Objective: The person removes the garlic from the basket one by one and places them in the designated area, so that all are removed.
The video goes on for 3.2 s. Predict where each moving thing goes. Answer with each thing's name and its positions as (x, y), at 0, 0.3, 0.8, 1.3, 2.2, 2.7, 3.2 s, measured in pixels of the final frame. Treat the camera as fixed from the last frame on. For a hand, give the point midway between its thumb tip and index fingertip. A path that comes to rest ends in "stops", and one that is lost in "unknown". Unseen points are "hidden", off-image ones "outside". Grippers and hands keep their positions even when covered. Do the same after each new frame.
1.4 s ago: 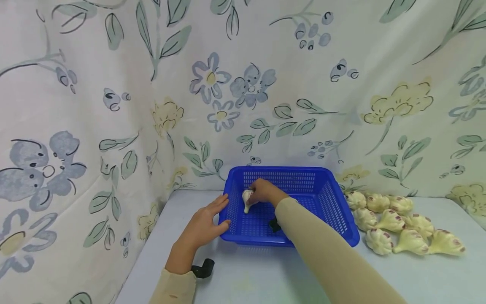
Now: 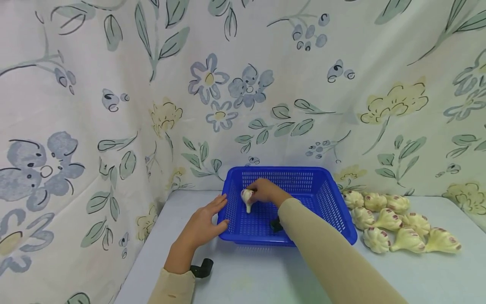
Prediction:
white garlic bulb with purple streaks: (247, 198) (246, 192) (263, 177) (340, 177) (424, 247) (410, 260) (408, 260)
right hand: (246, 197) (245, 191) (264, 176) (344, 176) (434, 246) (414, 259) (413, 259)

